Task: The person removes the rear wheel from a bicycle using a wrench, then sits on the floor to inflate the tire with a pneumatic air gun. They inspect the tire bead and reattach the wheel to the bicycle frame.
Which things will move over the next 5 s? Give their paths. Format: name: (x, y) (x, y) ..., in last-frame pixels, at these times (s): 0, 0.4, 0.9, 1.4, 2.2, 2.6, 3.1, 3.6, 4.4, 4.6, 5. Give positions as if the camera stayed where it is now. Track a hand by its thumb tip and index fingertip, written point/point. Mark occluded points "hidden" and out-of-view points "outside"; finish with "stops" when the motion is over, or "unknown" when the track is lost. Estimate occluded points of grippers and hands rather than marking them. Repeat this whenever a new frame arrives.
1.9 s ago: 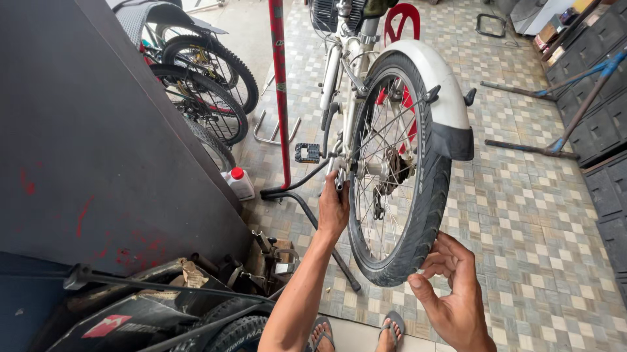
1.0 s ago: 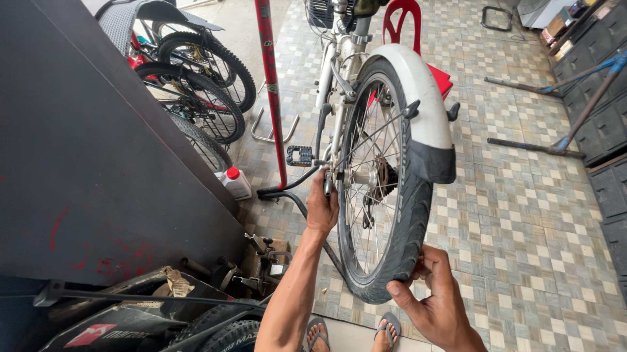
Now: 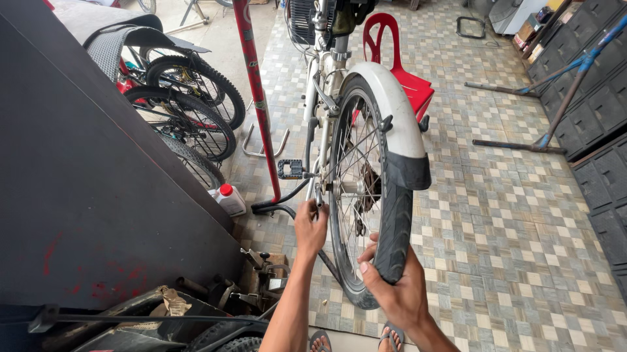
bicycle rear wheel with black tire: (366, 188) (369, 189) (368, 191) (374, 187) (384, 179) (394, 189) (373, 201) stops
long rusty wrench: (318, 200) (321, 201) (316, 202) (316, 203) (317, 202) (318, 204) (305, 208) (309, 210) (310, 210) (308, 210) (306, 214)
white bicycle with fender and basket: (328, 103) (330, 103) (326, 105) (325, 110) (330, 98) (341, 110) (341, 117) stops
left hand: (327, 204)/(316, 195) (320, 213)/(326, 215) (313, 212)/(317, 229) (313, 214)/(317, 235) (312, 215)/(319, 243) (314, 218)/(319, 243) (304, 218)/(318, 239) (308, 222)/(323, 241) (311, 226)/(324, 238) stops
right hand: (364, 266)/(368, 251) (369, 258)/(376, 227) (365, 273)/(369, 254) (365, 286)/(370, 271) (359, 296)/(376, 275) (399, 338)/(364, 299) (377, 220)/(389, 193) (420, 145)/(404, 142) (360, 210)/(355, 210) (364, 210)/(359, 204) (397, 245)/(405, 215)

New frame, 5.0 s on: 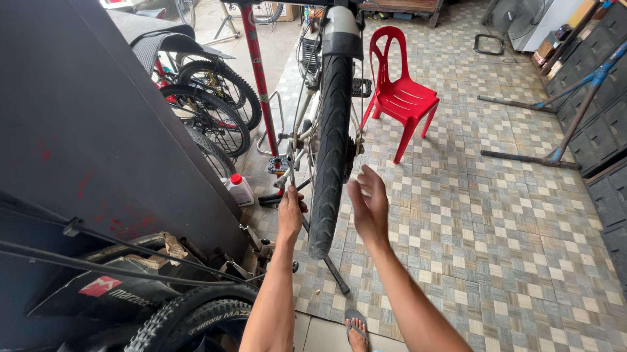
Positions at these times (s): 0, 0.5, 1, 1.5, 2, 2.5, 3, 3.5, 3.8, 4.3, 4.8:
bicycle rear wheel with black tire: (332, 150) (324, 147) (319, 160) (325, 157) (331, 146) (335, 145) (322, 122) (325, 119) (327, 117) (319, 122) (324, 131)
long rusty wrench: (291, 176) (293, 167) (293, 176) (295, 176) (291, 173) (272, 190) (257, 152) (256, 95) (251, 84) (254, 129) (257, 169)
white bicycle with fender and basket: (312, 86) (300, 95) (292, 105) (297, 105) (301, 95) (306, 89) (294, 71) (293, 63) (295, 61) (291, 66) (305, 71)
left hand: (290, 185)/(303, 197) (289, 181)/(305, 196) (289, 191)/(300, 202) (289, 188)/(300, 201) (286, 183)/(293, 204) (281, 209)/(266, 185) (259, 183)/(262, 193) (228, 22)/(241, 49) (220, 8)/(218, 19) (266, 120)/(268, 122) (283, 130)/(285, 132)
right hand: (350, 184)/(364, 167) (304, 224)/(312, 210) (299, 214)/(304, 228) (304, 218)/(310, 229) (304, 213)/(311, 224) (307, 215)/(316, 222) (299, 209)/(309, 206) (299, 212)/(311, 204) (300, 212)/(313, 205) (295, 216)/(302, 208) (299, 246)/(304, 219)

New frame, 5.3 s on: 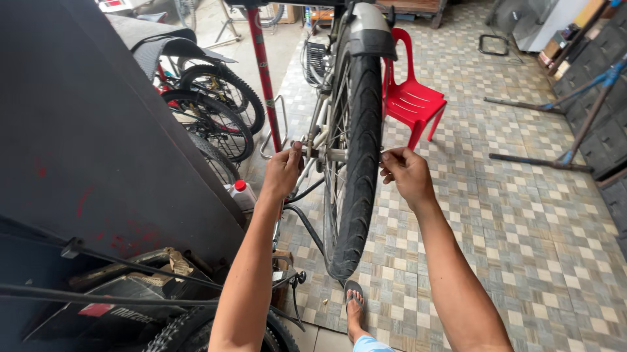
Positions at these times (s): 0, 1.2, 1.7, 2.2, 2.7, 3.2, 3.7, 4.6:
long rusty wrench: (277, 230) (277, 226) (279, 225) (283, 221) (285, 221) (282, 215) (279, 215) (281, 331)
left hand: (298, 144)/(298, 162) (300, 148)/(303, 145) (301, 145)/(304, 154) (304, 149)/(305, 150) (305, 156)/(306, 147) (306, 156)/(306, 148) (303, 160)/(306, 143) (287, 257)/(286, 246)
right hand: (386, 154)/(382, 156) (388, 156)/(384, 153) (384, 160)/(381, 153) (386, 159)/(384, 152) (385, 160)/(383, 153) (384, 163)/(382, 156) (382, 162)/(380, 155) (378, 271)/(380, 254)

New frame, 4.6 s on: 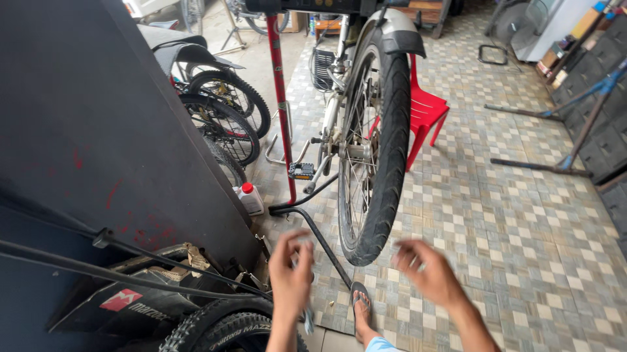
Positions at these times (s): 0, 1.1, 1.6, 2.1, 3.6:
bicycle rear wheel with black tire: (374, 153) (369, 156) (365, 161) (362, 163) (522, 293)
long rusty wrench: (308, 315) (532, 189) (413, 128) (413, 107) outside
left hand: (310, 245)/(309, 234) (397, 156)/(370, 152) (388, 183)/(371, 178) (384, 198)/(365, 188) (563, 292)/(534, 280)
right hand: (395, 260)/(396, 244) (552, 217)/(550, 176) (450, 144)/(437, 113) (441, 129)/(436, 89) outside

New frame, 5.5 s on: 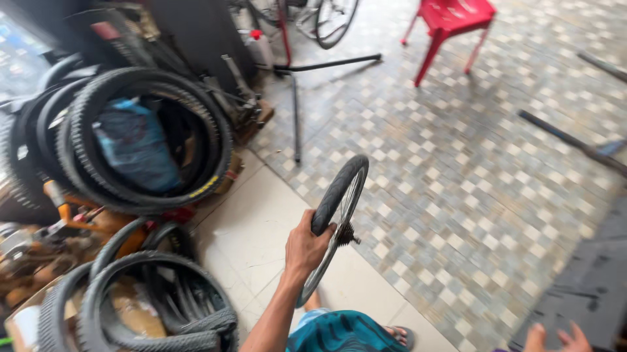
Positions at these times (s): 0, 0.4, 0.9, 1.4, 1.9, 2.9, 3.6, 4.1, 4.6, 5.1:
bicycle rear wheel with black tire: (334, 225) (213, 228) (177, 169) hidden hidden (213, 163) (323, 238) (353, 262) (343, 267) (341, 266)
blue air inflator gun with gauge and hose: hidden hidden hidden outside outside (260, 107) (376, 217) (372, 251) (378, 248) (374, 254)
left hand: (334, 226)/(321, 218) (221, 249)/(207, 246) (170, 167)/(159, 169) (102, 87)/(86, 89) (98, 88)/(80, 90) (218, 180)/(204, 177) (317, 246)/(315, 249) (343, 273)/(358, 275) (351, 284)/(358, 282) (343, 293)/(355, 292)

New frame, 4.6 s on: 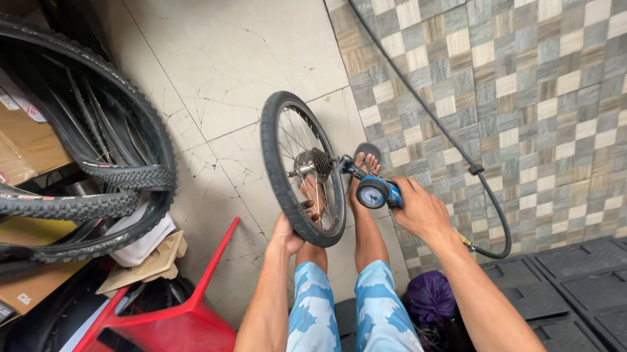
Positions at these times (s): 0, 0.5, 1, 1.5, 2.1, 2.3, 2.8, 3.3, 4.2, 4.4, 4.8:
bicycle rear wheel with black tire: (304, 168) (304, 161) (337, 140) (341, 129) (325, 78) (325, 57) (336, 31) (339, 4) outside outside outside
blue air inflator gun with gauge and hose: (374, 192) (359, 195) (394, 168) (394, 151) (383, 123) (384, 112) (405, 50) stops
left hand: (297, 200)/(310, 203) (281, 200)/(298, 206) (332, 168)/(348, 163) (347, 147)/(344, 134) (309, 43)/(325, 58) (308, 1)/(331, 24) outside outside outside outside outside
right hand: (399, 209)/(394, 182) (386, 204)/(380, 181) (379, 184)/(387, 171) (392, 172)/(404, 154) (396, 136)/(398, 115) (396, 128)/(400, 106) (398, 7)/(391, 7) outside outside outside outside

